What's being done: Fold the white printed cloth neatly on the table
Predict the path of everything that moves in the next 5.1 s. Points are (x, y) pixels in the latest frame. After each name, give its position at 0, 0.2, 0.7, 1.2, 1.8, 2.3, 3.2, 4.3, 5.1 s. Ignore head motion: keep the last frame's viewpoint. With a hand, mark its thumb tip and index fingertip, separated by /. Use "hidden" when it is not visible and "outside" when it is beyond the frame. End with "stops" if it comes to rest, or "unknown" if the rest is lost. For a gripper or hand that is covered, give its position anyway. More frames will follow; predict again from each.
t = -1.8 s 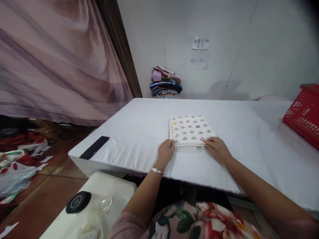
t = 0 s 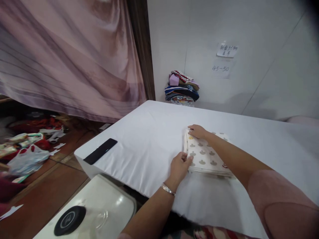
folded white printed cloth: (207, 155) (206, 154) (206, 155) (209, 156) (206, 155) (205, 159) (213, 149) (214, 150) (209, 149)
left hand: (191, 157)/(188, 159) (190, 156)/(188, 161) (189, 156)/(188, 161) (190, 156)/(190, 158) (187, 155)/(186, 160) (186, 155)/(183, 150) (184, 153)/(184, 151) (194, 150)/(193, 144) (199, 141)/(194, 135)
right hand: (189, 133)/(187, 129) (190, 130)/(188, 129) (191, 136)/(185, 137) (193, 135)/(190, 137) (187, 136)/(182, 131) (187, 135)/(187, 129) (181, 145)/(182, 139) (207, 172)/(200, 160) (225, 141)/(229, 136)

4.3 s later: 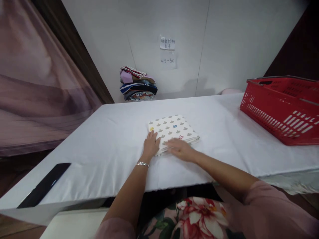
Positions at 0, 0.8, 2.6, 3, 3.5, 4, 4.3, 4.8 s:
left hand: (159, 138)/(158, 133) (161, 129)/(157, 125) unknown
right hand: (169, 149)/(163, 144) (181, 122)/(184, 117) (194, 123)/(192, 123) (202, 130)/(200, 128) (199, 132)/(197, 129) stops

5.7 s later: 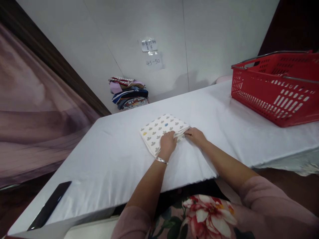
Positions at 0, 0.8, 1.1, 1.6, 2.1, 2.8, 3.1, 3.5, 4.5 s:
left hand: (176, 138)/(175, 134) (164, 129)/(162, 127) (164, 132)/(161, 130) (164, 132)/(162, 130) (165, 134)/(163, 130) (172, 135)/(170, 130) (172, 134)/(170, 130) (175, 134)/(170, 130) (175, 134)/(170, 130)
right hand: (186, 134)/(183, 135) (182, 136)/(182, 137) (184, 137)/(184, 138) (183, 138)/(182, 139) (180, 141)/(179, 143) (187, 139)/(185, 139) (189, 137)/(188, 138) (191, 135)/(187, 136) (186, 137)/(185, 136)

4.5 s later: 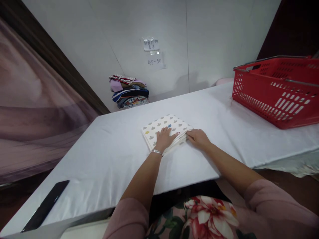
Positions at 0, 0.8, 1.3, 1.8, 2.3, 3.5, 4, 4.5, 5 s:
folded white printed cloth: (166, 127) (166, 129) (166, 134) (166, 135) (174, 134) (184, 133) stops
left hand: (178, 134)/(172, 129) (182, 139)/(176, 131) (157, 136)/(153, 132) (149, 134)/(143, 134) (158, 138)/(149, 135) (166, 132)/(164, 131) (165, 131)/(166, 133) (166, 137)/(166, 136) (163, 135)/(164, 133)
right hand: (188, 137)/(187, 136) (189, 134)/(189, 137) (186, 133)/(182, 131) unknown

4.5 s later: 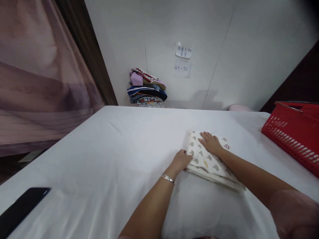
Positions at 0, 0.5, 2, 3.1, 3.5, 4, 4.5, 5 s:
folded white printed cloth: (210, 159) (210, 160) (191, 143) (194, 145) (193, 144) (193, 144) (192, 144) (200, 148)
left hand: (192, 158)/(189, 154) (190, 155)/(187, 151) (178, 153)/(178, 149) (176, 162)/(180, 154) (174, 164)/(180, 154) (174, 149)/(168, 147) (178, 148)/(174, 150) (182, 156)/(181, 158)
right hand: (200, 139)/(200, 134) (194, 133)/(196, 127) (194, 161)/(190, 156) (203, 169)/(196, 165) (206, 169)/(196, 161) (215, 152)/(214, 145) (210, 153)/(210, 144) (203, 173)/(200, 160)

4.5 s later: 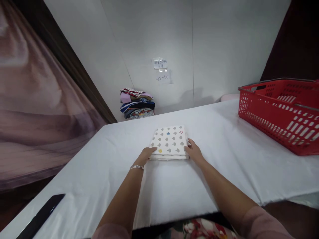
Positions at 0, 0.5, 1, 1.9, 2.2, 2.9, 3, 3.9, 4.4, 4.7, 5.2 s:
folded white printed cloth: (169, 142) (169, 144) (174, 151) (168, 150) (170, 155) (171, 156) (171, 156) (171, 156) (172, 155) (169, 148) (165, 151)
left hand: (157, 147)/(155, 150) (157, 153)/(158, 155) (162, 162)/(169, 166) (138, 136)/(139, 135) (152, 147)/(149, 146) (159, 141)/(158, 139) (160, 141)/(158, 138) (161, 139)/(160, 140) (160, 139)/(159, 138) (177, 153)/(176, 149) (186, 161)/(186, 155)
right hand: (185, 146)/(186, 139) (172, 163)/(167, 153) (182, 164)/(176, 151) (179, 122)/(178, 119) (180, 138)/(183, 134) (185, 138)/(184, 136) (182, 136)/(182, 132) (177, 130)/(176, 126) (179, 133)/(180, 128) (186, 138)/(186, 134) (191, 147)/(190, 142)

